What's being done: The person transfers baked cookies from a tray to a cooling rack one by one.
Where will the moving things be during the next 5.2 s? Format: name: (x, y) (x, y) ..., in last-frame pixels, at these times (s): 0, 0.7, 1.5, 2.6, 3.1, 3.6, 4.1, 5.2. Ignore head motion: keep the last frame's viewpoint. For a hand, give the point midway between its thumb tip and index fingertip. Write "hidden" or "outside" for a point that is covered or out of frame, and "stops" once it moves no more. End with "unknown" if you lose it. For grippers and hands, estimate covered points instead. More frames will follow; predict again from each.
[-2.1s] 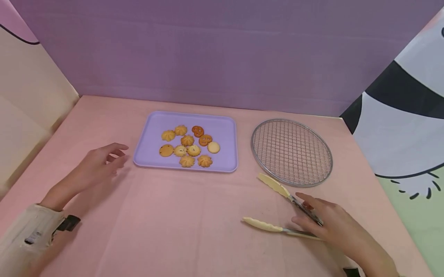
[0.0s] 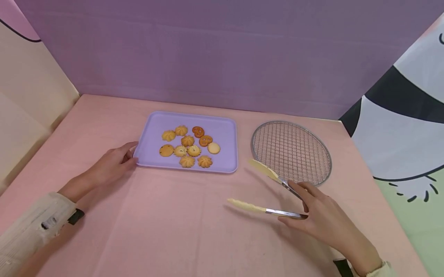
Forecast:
metal tongs with cream tips: (284, 200) (273, 183) (251, 167) (242, 159) (243, 162) (250, 163) (261, 158) (286, 141)
golden swirl cookie: (205, 162) (205, 162) (205, 162) (205, 157) (207, 158) (212, 157) (224, 149) (254, 127)
right hand: (290, 199) (277, 180) (256, 167) (248, 160) (250, 162) (257, 164) (266, 160) (294, 144)

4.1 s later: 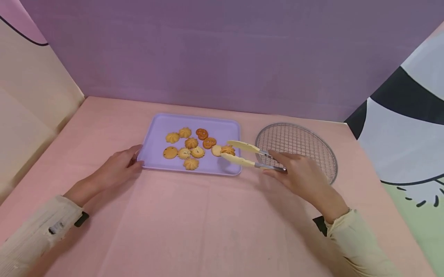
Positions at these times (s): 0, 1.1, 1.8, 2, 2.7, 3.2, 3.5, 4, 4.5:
metal tongs with cream tips: (266, 161) (291, 143) (306, 141) (307, 141) (305, 146) (304, 143) (295, 143) (273, 152) (253, 157)
golden swirl cookie: (228, 151) (258, 129) (277, 127) (279, 129) (279, 132) stops
right hand: (271, 162) (300, 146) (313, 145) (313, 145) (312, 148) (310, 145) (303, 146) (281, 154) (261, 159)

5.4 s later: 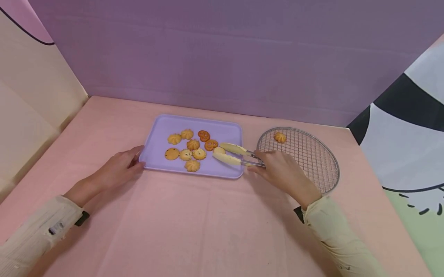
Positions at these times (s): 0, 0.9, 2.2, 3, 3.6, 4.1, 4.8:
metal tongs with cream tips: (249, 159) (253, 161) (268, 162) (298, 153) (319, 151) stops
pale round cookie: (219, 152) (220, 151) (235, 150) (267, 137) (288, 135) (294, 137) (294, 140)
right hand: (259, 164) (261, 163) (277, 163) (306, 155) (323, 153) (328, 155) (327, 157)

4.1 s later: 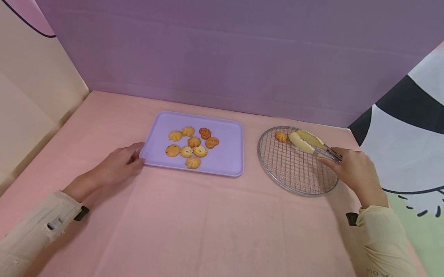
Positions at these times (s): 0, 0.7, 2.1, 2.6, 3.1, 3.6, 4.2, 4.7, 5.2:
metal tongs with cream tips: (322, 152) (322, 153) (281, 163) (264, 162) (251, 161) (244, 158) (242, 153) stops
right hand: (329, 155) (328, 157) (287, 161) (270, 163) (258, 161) (252, 160) (252, 157) (250, 154) (253, 153)

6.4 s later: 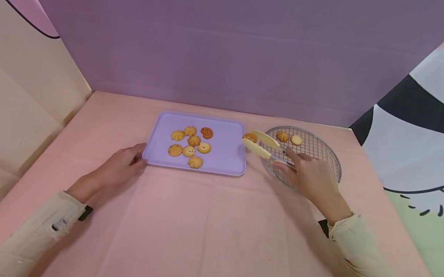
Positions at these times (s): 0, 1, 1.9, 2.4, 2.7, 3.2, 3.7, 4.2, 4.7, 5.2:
metal tongs with cream tips: (281, 156) (314, 156) (333, 154) (336, 158) (334, 159) (337, 157) (325, 156) (299, 158) (281, 158) (261, 153)
orange-brown pretzel cookie: (250, 138) (286, 134) (307, 134) (313, 140) (311, 140) stops
right hand: (285, 157) (319, 158) (335, 156) (340, 161) (338, 162) (340, 162) (329, 160) (305, 159) (288, 159) (268, 153)

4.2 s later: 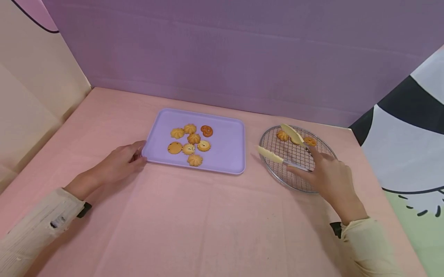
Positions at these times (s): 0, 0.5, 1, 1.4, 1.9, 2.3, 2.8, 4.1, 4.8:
metal tongs with cream tips: (298, 157) (281, 158) (260, 152) (246, 145) (237, 139) (233, 139) (232, 138) (246, 144) (260, 151)
dark brown pretzel cookie: (207, 132) (207, 132) (207, 132) (207, 132) (207, 132) (207, 129) (206, 128) (216, 129) (230, 134)
right hand: (304, 158) (288, 158) (268, 152) (254, 146) (247, 145) (243, 145) (241, 143) (254, 147) (267, 153)

